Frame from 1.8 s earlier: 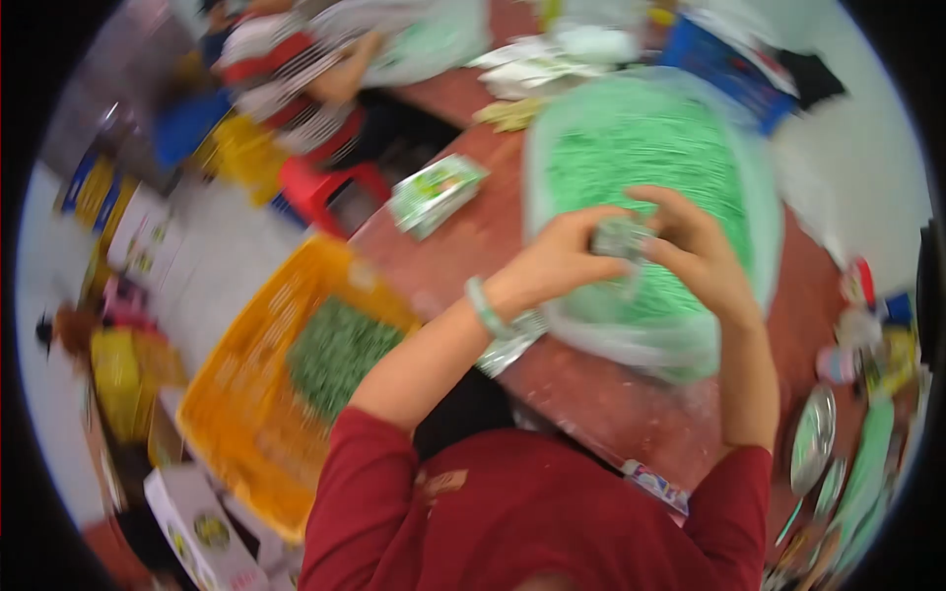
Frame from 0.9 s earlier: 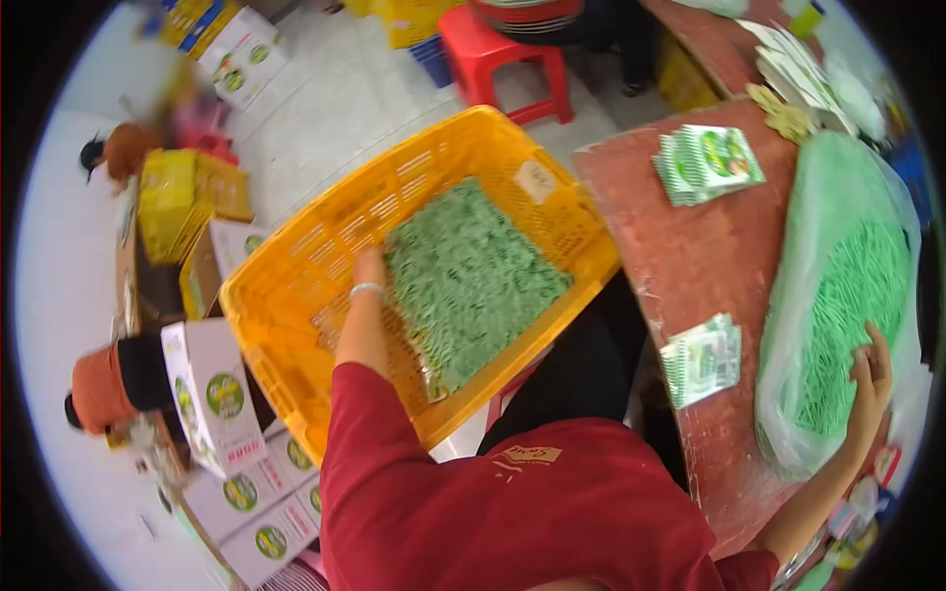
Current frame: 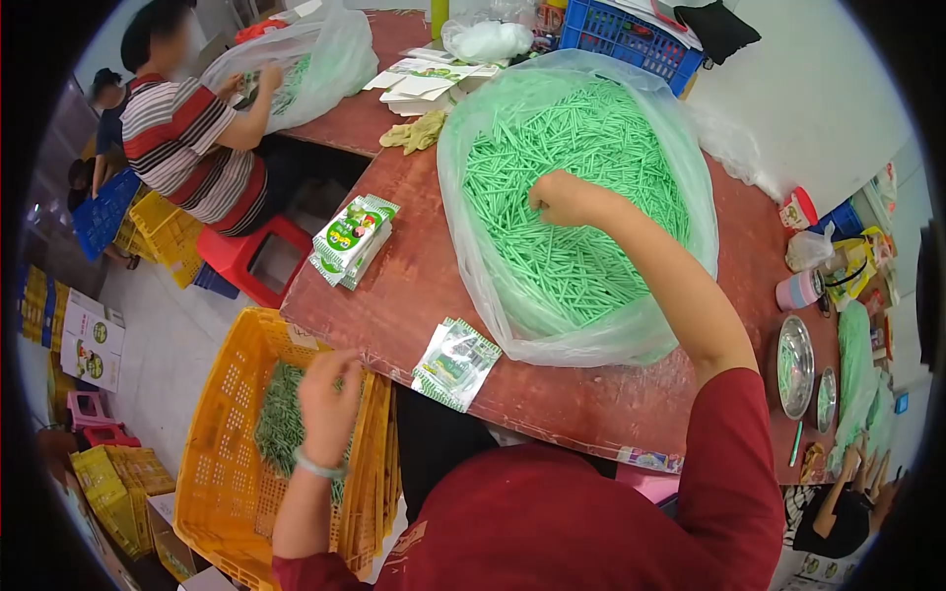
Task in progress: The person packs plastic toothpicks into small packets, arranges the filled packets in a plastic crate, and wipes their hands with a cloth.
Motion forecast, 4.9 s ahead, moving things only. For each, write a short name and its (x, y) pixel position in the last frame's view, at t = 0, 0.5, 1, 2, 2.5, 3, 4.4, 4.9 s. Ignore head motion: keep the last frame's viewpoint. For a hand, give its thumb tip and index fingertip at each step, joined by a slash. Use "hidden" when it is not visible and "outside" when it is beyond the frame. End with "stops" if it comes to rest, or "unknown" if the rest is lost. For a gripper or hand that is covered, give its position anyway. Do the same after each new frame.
small green and silver packet: (457, 365) (457, 365) (466, 366) (465, 307) (477, 285) (558, 262) (575, 267) (578, 282)
small bunch of green plastic toothpicks: hidden hidden hidden hidden hidden (616, 191) (627, 236) (676, 210)
left hand: (352, 366)/(351, 355) (454, 356)/(434, 346) (452, 354)/(445, 348) (453, 291)/(457, 288) (472, 265)/(472, 264) (559, 244)/(554, 241) (590, 262)/(584, 259) (578, 272)/(577, 275)
right hand: (548, 220)/(543, 211) (545, 240)/(545, 220) (548, 237)/(539, 220) (539, 229)/(529, 220) (541, 224)/(536, 222) (608, 165)/(598, 170) (605, 238)/(596, 244) (684, 170)/(635, 177)

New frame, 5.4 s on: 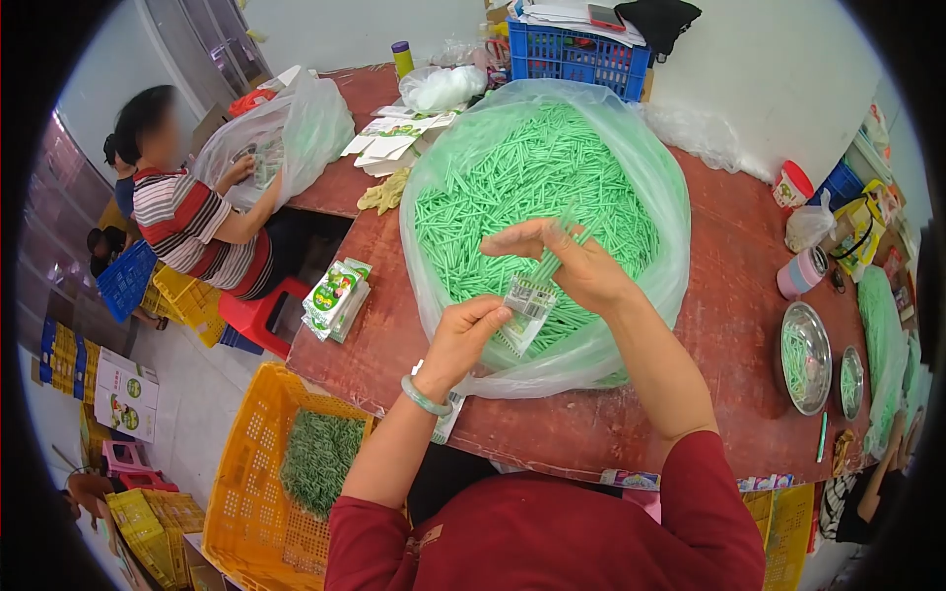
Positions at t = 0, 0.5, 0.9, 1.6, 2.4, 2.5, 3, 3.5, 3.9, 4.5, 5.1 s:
small green and silver packet: (525, 312) (530, 289) (528, 274) (316, 345) hidden hidden hidden hidden hidden hidden hidden
small green and silver packet: (446, 418) (446, 418) (446, 418) (446, 418) (446, 418) (446, 418) (446, 418) (446, 418) (437, 402) (477, 320) (538, 310)
small bunch of green plastic toothpicks: (556, 256) (531, 254) (527, 262) (317, 349) hidden hidden hidden hidden hidden hidden hidden
small bunch of green plastic toothpicks: hidden hidden hidden hidden hidden hidden hidden hidden hidden (563, 232) (594, 237)
left hand: (508, 311)/(517, 310) (516, 287)/(525, 275) (513, 274)/(516, 260) (314, 342)/(314, 325) (286, 486)/(292, 485) (288, 478)/(294, 478) (261, 418)/(259, 413) (421, 403)/(402, 392) (415, 399)/(408, 391) (465, 314)/(467, 313) (524, 309)/(524, 309)
right hand: (549, 220)/(497, 239) (523, 272)/(504, 219) (537, 253)/(521, 229) (523, 245)/(513, 230) (546, 241)/(544, 230) (552, 244)/(548, 232) (497, 261)/(491, 252) (510, 265)/(504, 262) (508, 258)/(506, 252) (540, 209)/(534, 220) (585, 203)/(541, 228)

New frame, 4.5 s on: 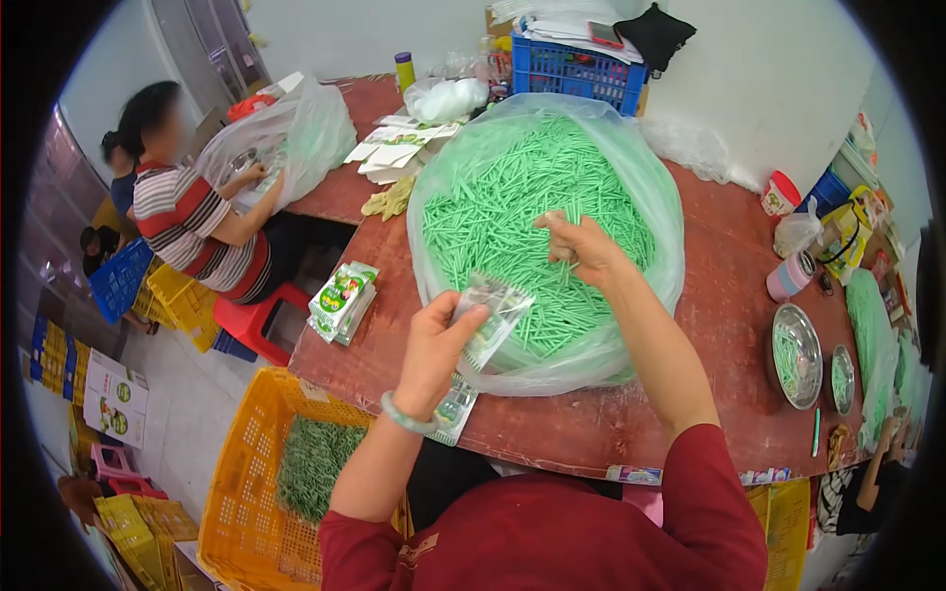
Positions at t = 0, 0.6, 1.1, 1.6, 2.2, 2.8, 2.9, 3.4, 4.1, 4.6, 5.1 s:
small green and silver packet: (492, 318) (549, 309) (551, 305) (556, 292) (539, 279) (251, 464) (244, 482) (285, 498) hidden hidden hidden
small bunch of green plastic toothpicks: (571, 236) (605, 237) (595, 246) (569, 256) (535, 269) (251, 462) (244, 480) hidden hidden hidden hidden
left hand: (483, 311)/(485, 309) (537, 306)/(536, 307) (538, 305)/(538, 307) (541, 283)/(547, 275) (531, 285)/(527, 255) (251, 466)/(249, 464) (247, 485)/(244, 482) (282, 502)/(282, 498) (280, 496)/(274, 490) (303, 399)/(303, 391) (434, 403)/(411, 391)
right hand: (549, 214)/(543, 225) (598, 206)/(557, 228) (587, 221)/(547, 236) (552, 274)/(530, 228) (552, 266)/(530, 239) (496, 291)/(479, 274) (504, 281)/(490, 265) (521, 267)/(514, 251) (540, 264)/(531, 250) (550, 256)/(542, 249) (522, 240)/(513, 239)

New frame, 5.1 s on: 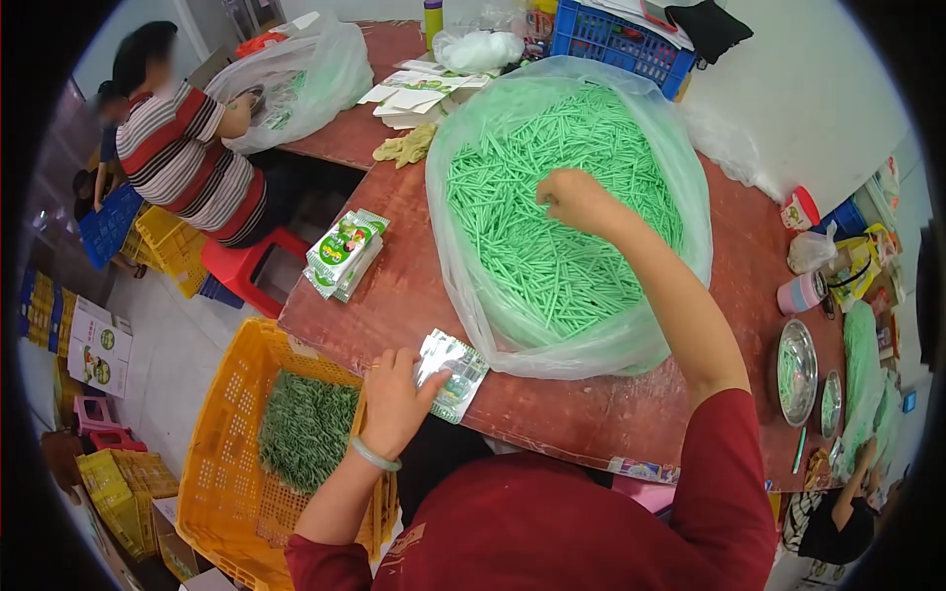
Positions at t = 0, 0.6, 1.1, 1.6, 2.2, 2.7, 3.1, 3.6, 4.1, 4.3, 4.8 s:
large clear plastic bag of green toothpicks: (568, 214) (568, 214) (568, 214) (568, 214) (568, 214) (568, 214) (572, 220) (579, 224) (577, 220) (573, 208) (569, 188)
left hand: (441, 377)/(416, 362) (442, 375)/(420, 365) (437, 372)/(417, 372) (435, 371)/(415, 371) (434, 368)/(418, 367) (488, 367)/(506, 326) (536, 370)/(552, 358) (576, 380)/(584, 381) (579, 357)/(583, 360) (611, 260)/(609, 267) (615, 114)/(604, 115)
right hand: (556, 208)/(546, 206) (576, 188)/(564, 181) (561, 207)/(549, 187) (555, 192)/(550, 178) (596, 188)/(584, 178) (636, 307)/(639, 289) (639, 385)/(646, 364) (662, 388)/(666, 385) (648, 376)/(671, 371) (648, 338)/(680, 315) (593, 251)/(624, 197)

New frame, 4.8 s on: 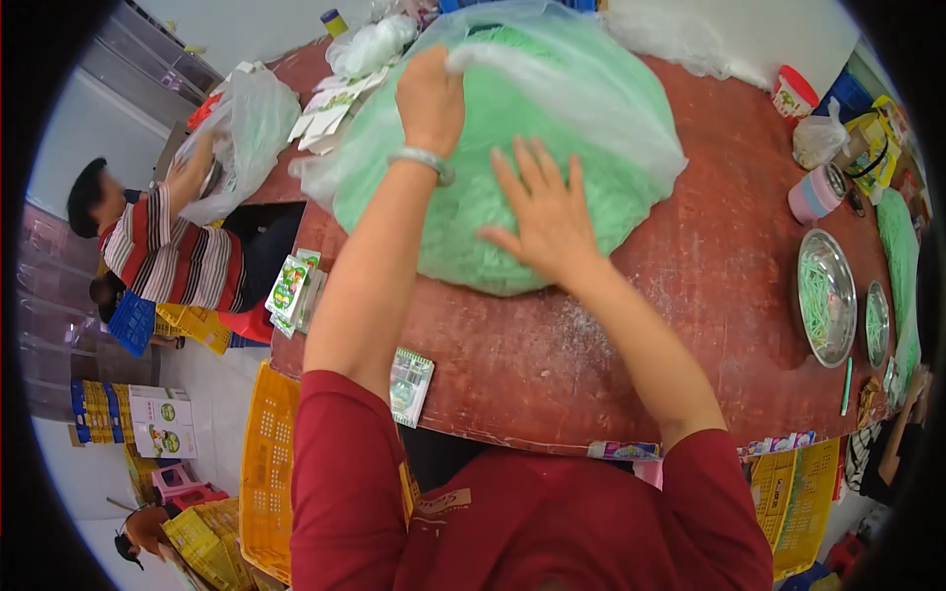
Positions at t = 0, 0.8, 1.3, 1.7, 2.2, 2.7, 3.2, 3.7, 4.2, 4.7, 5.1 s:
yellowish cloth: (323, 175) (323, 175) (323, 175) (323, 175) (323, 175) (323, 175) (318, 157) (317, 162) (663, 327) (704, 344) (659, 341)
left hand: (462, 63)/(452, 70) (525, 282)/(518, 236) (507, 278)/(514, 256) (491, 274)/(520, 241) (484, 343)/(488, 275) (281, 215)/(280, 210) (300, 152)/(300, 155) (286, 129)/(289, 138) (644, 324)/(642, 305) (662, 284)/(664, 279) (680, 265)/(706, 244)
right hand: (485, 229)/(500, 155) (563, 333)/(549, 309) (562, 300)/(562, 293) (539, 295)/(548, 241) (525, 262)/(537, 193) (501, 247)/(494, 196) (514, 216)/(499, 182) (450, 223)/(428, 248) (689, 276)/(637, 240) (708, 346)/(706, 316) (704, 261)/(674, 294)

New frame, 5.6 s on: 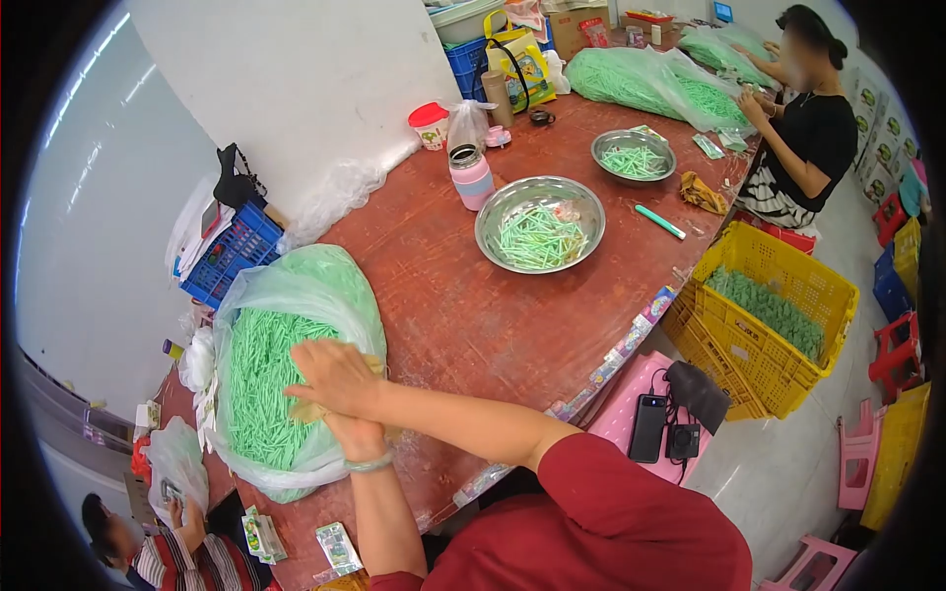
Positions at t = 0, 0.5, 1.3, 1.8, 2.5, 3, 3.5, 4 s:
yellowish cloth: (325, 399) (296, 368) (373, 373) (307, 375) (313, 375) (310, 407) (304, 439) (256, 488)
left hand: (307, 381)/(324, 354) (272, 368)/(286, 340) (318, 336)/(293, 315) (288, 354)/(292, 326) (312, 348)/(317, 343) (284, 392)/(293, 358) (299, 438)/(307, 436) (233, 488)/(235, 496)
right hand: (292, 395)/(302, 348) (326, 438)/(318, 382) (335, 305)/(329, 297) (291, 365)/(290, 312) (305, 347)/(301, 365) (306, 379)/(290, 361) (300, 422)/(301, 417) (278, 473)/(271, 469)

